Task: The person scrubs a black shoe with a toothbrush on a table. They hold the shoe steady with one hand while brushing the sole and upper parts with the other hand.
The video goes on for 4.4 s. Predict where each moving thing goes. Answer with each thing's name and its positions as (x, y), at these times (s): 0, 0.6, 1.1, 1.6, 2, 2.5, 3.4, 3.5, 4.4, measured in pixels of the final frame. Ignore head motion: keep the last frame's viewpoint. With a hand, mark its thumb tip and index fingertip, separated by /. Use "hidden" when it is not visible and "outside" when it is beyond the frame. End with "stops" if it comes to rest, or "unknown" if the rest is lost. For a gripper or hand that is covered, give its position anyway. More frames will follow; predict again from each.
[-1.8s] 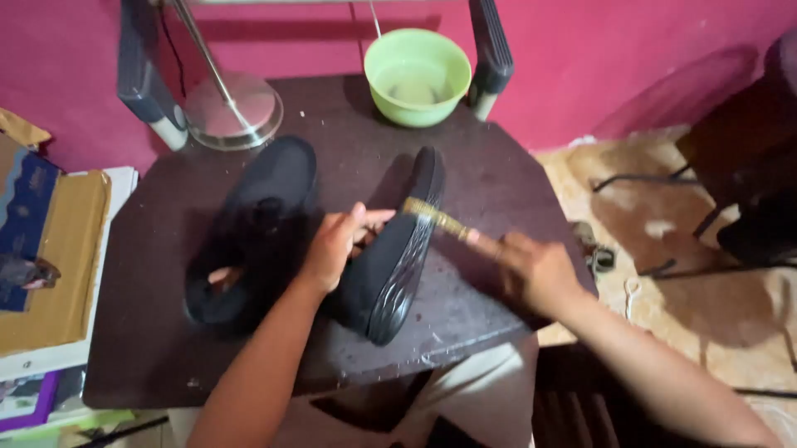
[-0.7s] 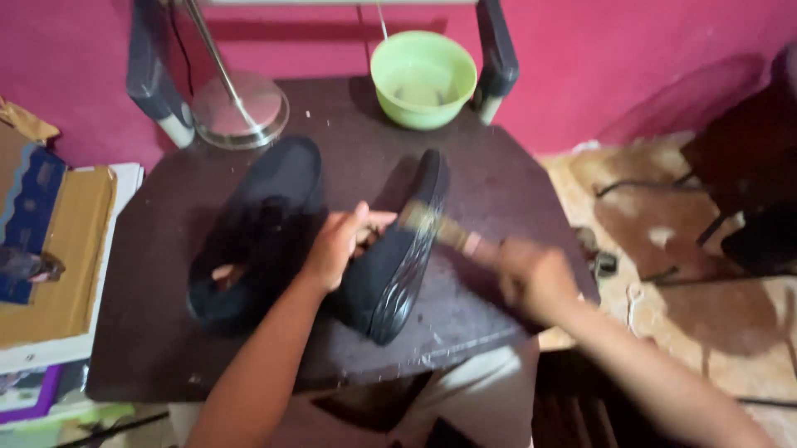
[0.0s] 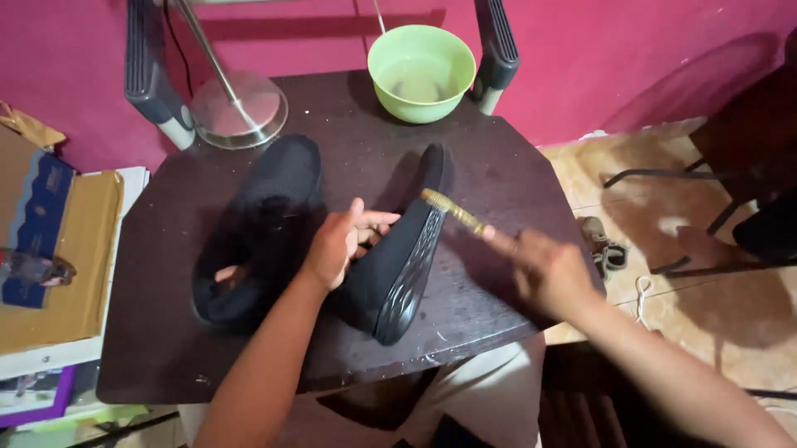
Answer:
yellow toothbrush: (472, 224) (456, 248) (468, 232) (443, 283) (469, 231) (455, 253) (451, 261) (443, 274) (433, 284)
left hand: (358, 201)/(393, 218) (357, 205)/(390, 221) (362, 210)/(398, 226) (363, 210)/(395, 225) (362, 206)/(393, 223) (375, 221)/(391, 222) (381, 228)/(393, 224) stops
right hand: (520, 263)/(487, 237) (505, 285)/(512, 290) (516, 268)/(483, 242) (495, 317)/(462, 301) (513, 271)/(486, 247) (490, 291)/(475, 276) (499, 299)/(488, 314) (497, 304)/(479, 298) (459, 306)/(456, 309)

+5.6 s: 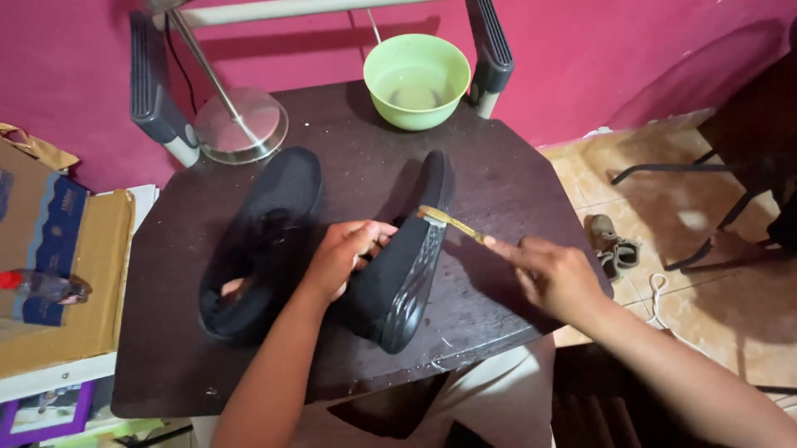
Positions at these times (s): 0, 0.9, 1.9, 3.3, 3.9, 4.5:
yellow toothbrush: (471, 233) (466, 231) (439, 293) (476, 227) (440, 292) (438, 297)
left hand: (374, 225)/(392, 229) (375, 228)/(391, 231) (384, 235)/(389, 240) (389, 245)/(389, 220) stops
right hand: (519, 271)/(491, 250) (514, 267)/(484, 245) (484, 315)/(459, 299) (522, 264)/(492, 241) (498, 323)/(487, 316) (487, 323)/(460, 321)

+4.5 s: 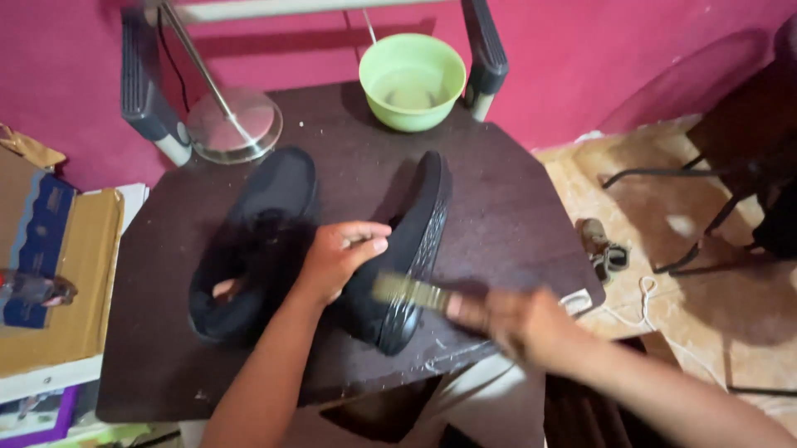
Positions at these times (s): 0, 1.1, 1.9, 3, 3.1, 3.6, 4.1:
yellow toothbrush: (436, 299) (436, 297) (473, 229) (457, 243) (438, 291) (438, 298) (465, 240)
right hand: (484, 325)/(457, 323) (507, 277)/(494, 266) (518, 266)/(490, 243) (502, 284)/(502, 294) (502, 286)/(505, 283) (491, 321)/(456, 310) (515, 277)/(516, 274)

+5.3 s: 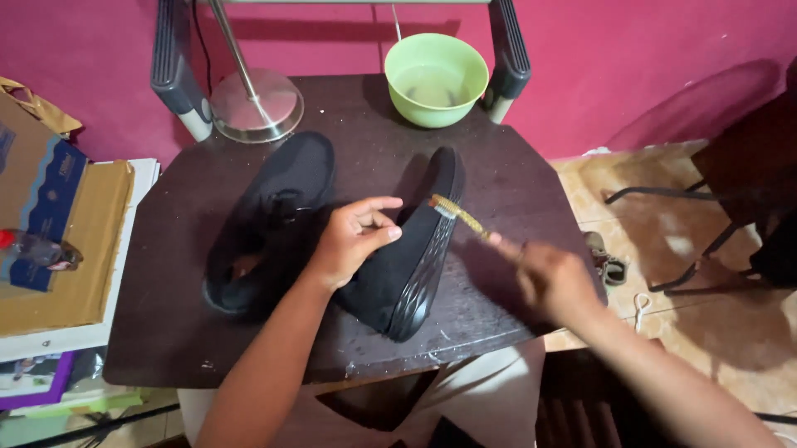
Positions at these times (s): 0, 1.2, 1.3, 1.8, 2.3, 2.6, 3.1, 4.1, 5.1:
yellow toothbrush: (478, 229) (434, 305) (473, 235) (450, 271) (435, 310) (475, 234) (473, 238) (445, 286) (464, 250)
right hand: (522, 270)/(497, 242) (485, 331)/(451, 317) (509, 270)/(483, 249) (492, 308)/(481, 313) (489, 328)/(452, 317) (515, 270)/(498, 269) (513, 273)/(483, 255) (495, 322)/(464, 312) (508, 301)/(496, 287)

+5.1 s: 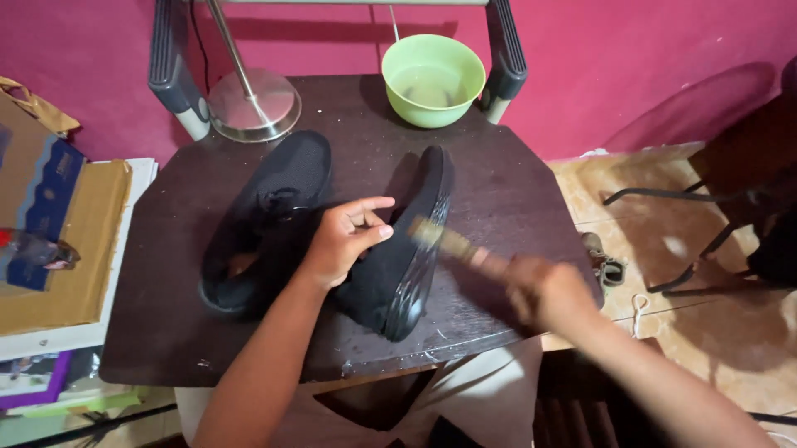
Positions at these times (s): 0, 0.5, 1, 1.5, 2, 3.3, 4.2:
yellow toothbrush: (462, 249) (461, 253) (444, 286) (446, 282) (468, 238) (450, 278) (460, 257)
right hand: (506, 299)/(495, 286) (502, 305)/(512, 308) (491, 326)/(469, 312) (493, 314)/(466, 294) (503, 271)/(496, 271) (500, 318)/(507, 324) (513, 296)/(512, 291)

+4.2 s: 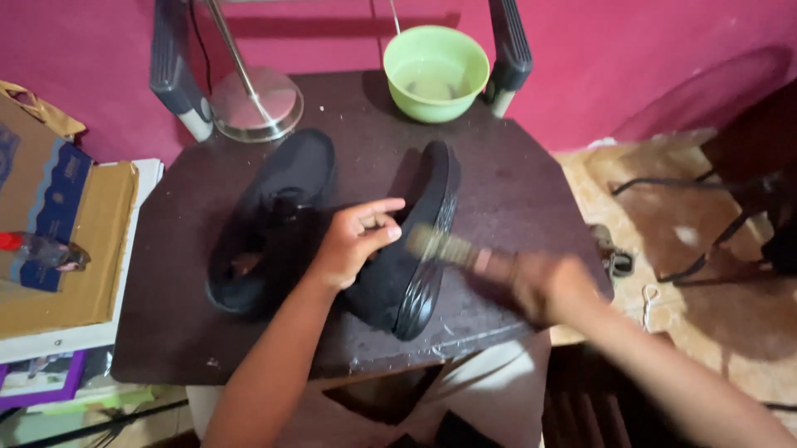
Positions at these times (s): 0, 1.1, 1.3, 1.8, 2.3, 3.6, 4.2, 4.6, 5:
yellow toothbrush: (466, 254) (479, 242) (473, 245) (561, 175) (543, 184) (535, 218) (454, 297) (468, 262) (490, 230)
left hand: (398, 230)/(401, 204) (403, 231)/(406, 206) (401, 232)/(404, 207) (413, 237)/(403, 197) (414, 238)/(416, 198) (418, 242)/(418, 216) (398, 270)/(427, 224) (406, 269)/(423, 217) (404, 268)/(426, 214)
right hand: (520, 293)/(518, 288) (520, 282)/(514, 276) (526, 291)/(518, 283) (576, 210)/(565, 178) (553, 213)/(547, 188) (553, 238)/(561, 191) (491, 314)/(465, 290) (518, 314)/(484, 268) (521, 261)/(503, 246)

